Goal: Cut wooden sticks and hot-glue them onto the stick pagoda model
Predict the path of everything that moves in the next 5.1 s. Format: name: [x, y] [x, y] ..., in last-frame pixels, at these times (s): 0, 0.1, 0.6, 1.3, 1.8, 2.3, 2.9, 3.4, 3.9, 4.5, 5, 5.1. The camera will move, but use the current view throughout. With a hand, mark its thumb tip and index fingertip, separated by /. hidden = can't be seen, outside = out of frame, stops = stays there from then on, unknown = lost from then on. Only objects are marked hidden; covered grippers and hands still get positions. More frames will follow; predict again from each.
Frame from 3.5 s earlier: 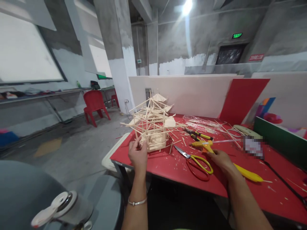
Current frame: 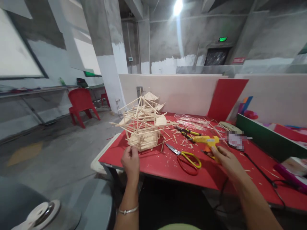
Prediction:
yellow hot glue gun: [208, 142] [211, 146] [193, 135] [190, 136] [193, 139] stops
thin wooden stick: [145, 146] [151, 146] [156, 144] [155, 145] [155, 146] [154, 146] [153, 148] [153, 148] [154, 147] stops
left hand: [135, 147]/[137, 153] [137, 146]/[139, 153] [139, 145]/[141, 150] [137, 146]/[137, 145] [133, 149]/[126, 145] [134, 149]/[127, 144] [136, 149]/[130, 144] [138, 149]/[131, 143] [140, 149]/[132, 143] [141, 149]/[133, 143] [141, 148]/[136, 144] [141, 149]/[136, 143]
right hand: [208, 148]/[206, 149] [213, 146]/[211, 152] [195, 138]/[198, 137] [195, 137]/[198, 137] [150, 156]/[151, 146] [151, 149]/[150, 142] [149, 151]/[149, 144] stops

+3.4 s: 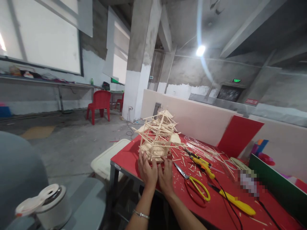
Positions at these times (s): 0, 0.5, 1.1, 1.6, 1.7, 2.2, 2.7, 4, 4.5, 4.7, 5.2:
left hand: [152, 157]/[146, 150] [153, 158]/[147, 150] [153, 158]/[147, 151] [154, 158]/[149, 152] [154, 158]/[150, 152] [154, 158]/[151, 152] [154, 158]/[152, 152] [155, 158]/[153, 151] [155, 159]/[151, 151] [156, 158]/[149, 148] [161, 157]/[153, 145]

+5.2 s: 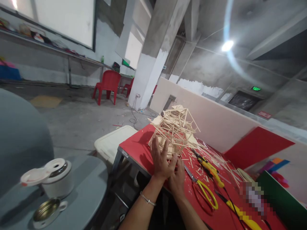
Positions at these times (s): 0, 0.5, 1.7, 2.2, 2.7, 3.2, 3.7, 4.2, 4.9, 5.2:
thin wooden stick: [179, 159] [180, 159] [181, 158] [181, 158] [185, 144] [185, 144] [185, 143] [186, 143] [188, 143] [189, 143]
left hand: [174, 154]/[168, 140] [175, 155]/[171, 141] [175, 155]/[171, 141] [174, 155]/[171, 140] [174, 153]/[170, 140] [173, 153]/[171, 140] [172, 153]/[170, 140] [172, 152]/[170, 140] [172, 145]/[172, 137] [173, 144]/[173, 138]
right hand: [170, 162]/[172, 156] [170, 162]/[171, 157] [170, 162]/[171, 156] [173, 163]/[173, 156] [179, 151]/[176, 142] [176, 150]/[173, 140] [176, 150]/[174, 140] [175, 150]/[172, 140] [176, 149]/[173, 140] [178, 149]/[174, 140]

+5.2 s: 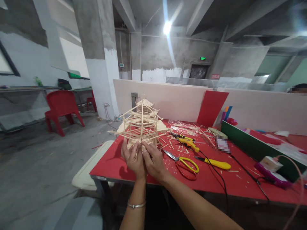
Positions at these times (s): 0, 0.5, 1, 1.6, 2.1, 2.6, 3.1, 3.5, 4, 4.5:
left hand: [141, 146]/[139, 141] [138, 148]/[137, 146] [139, 153]/[142, 149] [140, 149]/[137, 148] [140, 143]/[136, 147] [141, 142]/[138, 141] [142, 142]/[138, 142] [142, 141]/[139, 142] [140, 141]/[137, 140] [138, 144]/[139, 141]
right hand: [145, 150]/[140, 142] [145, 149]/[142, 145] [144, 150]/[141, 150] [143, 147]/[141, 151] [146, 145]/[142, 145] [140, 145]/[141, 136] [141, 144]/[142, 138] [144, 142]/[141, 142] stops

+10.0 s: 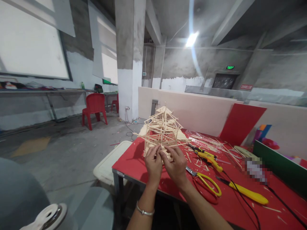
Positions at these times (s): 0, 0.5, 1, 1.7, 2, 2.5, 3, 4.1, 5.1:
thin wooden stick: [174, 144] [174, 144] [174, 145] [173, 147] [173, 147] [173, 147] [174, 148] [171, 162] [173, 148]
left hand: [158, 150]/[161, 145] [159, 149]/[162, 145] [158, 151]/[162, 145] [158, 150]/[162, 146] [159, 149]/[162, 146] [159, 149]/[162, 146] [152, 157]/[155, 156] [166, 167]/[162, 168] [163, 155]/[161, 157]
right hand: [163, 152]/[164, 146] [163, 152]/[163, 146] [163, 151]/[163, 147] [164, 153]/[163, 148] [164, 153]/[163, 148] [163, 153]/[163, 148] [165, 155]/[165, 149] [166, 170]/[164, 170] [164, 156]/[164, 159]

